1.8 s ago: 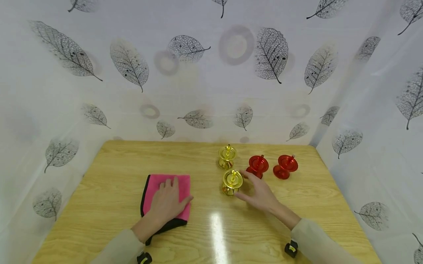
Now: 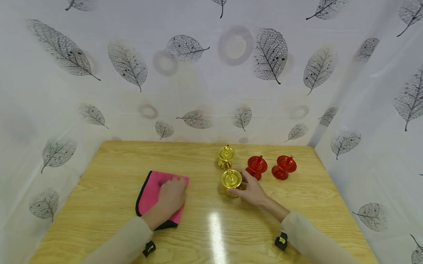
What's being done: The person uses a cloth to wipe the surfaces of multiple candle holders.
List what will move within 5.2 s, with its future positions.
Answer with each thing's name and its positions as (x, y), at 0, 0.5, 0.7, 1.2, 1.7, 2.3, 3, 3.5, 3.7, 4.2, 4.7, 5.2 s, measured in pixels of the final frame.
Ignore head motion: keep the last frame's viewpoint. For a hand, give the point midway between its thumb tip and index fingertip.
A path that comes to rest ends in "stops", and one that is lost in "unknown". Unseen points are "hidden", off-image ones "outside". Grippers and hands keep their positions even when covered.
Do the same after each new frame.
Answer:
pink cloth with black trim: (163, 198) (161, 196) (164, 193) (181, 193) (197, 194) (203, 190) (204, 194) (202, 196) (204, 196) (207, 188) (201, 202) (207, 187)
gold candle holder: (231, 183) (235, 184) (236, 186) (237, 186) (234, 186) (229, 190) (229, 191) stops
left hand: (180, 189) (176, 192) (176, 188) (181, 184) (197, 185) (211, 192) (207, 195) (206, 194) (210, 194) (214, 198) stops
right hand: (229, 180) (231, 182) (231, 184) (230, 184) (227, 187) (221, 189) (222, 191) (222, 192) (218, 193) stops

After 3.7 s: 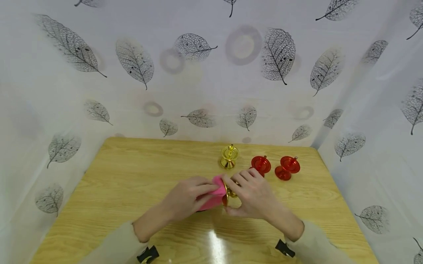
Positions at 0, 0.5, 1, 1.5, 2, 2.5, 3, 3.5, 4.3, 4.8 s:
pink cloth with black trim: (211, 195) (214, 187) (207, 201) (214, 186) (208, 196) (200, 201) (204, 200) (207, 195) (206, 205) (206, 197)
left hand: (216, 193) (220, 198) (219, 195) (218, 197) (209, 195) (202, 191) (208, 190) (214, 192) (217, 192) (213, 195)
right hand: (223, 192) (222, 194) (221, 192) (223, 194) (226, 192) (226, 190) (223, 185) (226, 184) (224, 182) (225, 185)

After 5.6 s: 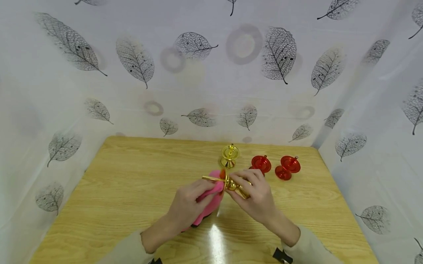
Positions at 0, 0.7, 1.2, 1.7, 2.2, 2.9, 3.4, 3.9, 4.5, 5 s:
pink cloth with black trim: (209, 198) (207, 209) (207, 205) (207, 202) (195, 200) (209, 204) (208, 205) (208, 205) (208, 207) (192, 204)
left hand: (217, 193) (215, 191) (210, 185) (214, 186) (198, 188) (213, 193) (213, 191) (212, 192) (212, 194) (193, 195)

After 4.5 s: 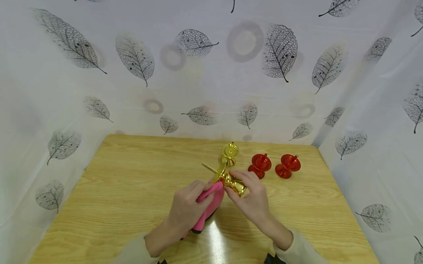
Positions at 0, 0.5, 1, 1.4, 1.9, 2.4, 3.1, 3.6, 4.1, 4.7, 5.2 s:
pink cloth with black trim: (209, 205) (192, 202) (192, 182) (207, 182) (208, 177) (203, 175) (207, 179) (203, 178) (201, 188) (203, 179) (190, 197)
gold candle holder: (228, 180) (235, 179) (230, 190) (225, 194) (224, 191) (224, 186) (221, 193) (223, 189) (220, 202) (225, 188) (221, 197)
left hand: (212, 193) (193, 193) (195, 173) (214, 184) (212, 192) (212, 193) (211, 196) (213, 201) (210, 199) (212, 205) (203, 185)
right hand: (227, 181) (236, 180) (230, 191) (225, 193) (222, 191) (220, 189) (219, 195) (219, 192) (217, 198) (221, 191) (221, 199)

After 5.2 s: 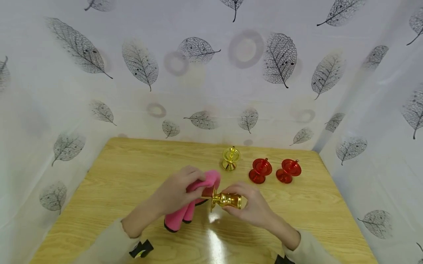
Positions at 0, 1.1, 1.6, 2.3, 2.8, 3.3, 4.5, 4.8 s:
pink cloth with black trim: (192, 199) (204, 198) (207, 200) stops
gold candle holder: (222, 199) (225, 178) (225, 182) (226, 184) (226, 184) (229, 182) (229, 184) (228, 187)
left hand: (204, 187) (204, 178) (212, 182) (214, 182) (214, 183) stops
right hand: (222, 202) (226, 177) (226, 182) (227, 185) stops

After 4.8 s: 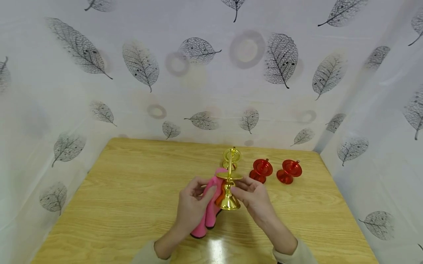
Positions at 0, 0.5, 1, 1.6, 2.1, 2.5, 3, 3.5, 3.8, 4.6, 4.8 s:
pink cloth with black trim: (210, 203) (210, 203) (208, 204) (187, 194) (174, 186) (172, 186) (171, 186) (171, 187) (171, 187) (173, 190) (173, 191)
left hand: (215, 187) (216, 189) (214, 191) (184, 179) (168, 171) (163, 170) (164, 170) (164, 171) (164, 172) (167, 174) (168, 175)
right hand: (231, 185) (231, 184) (230, 185) (237, 181) (231, 185) (229, 189) (229, 187) (229, 186) (237, 181) (238, 158) (236, 158)

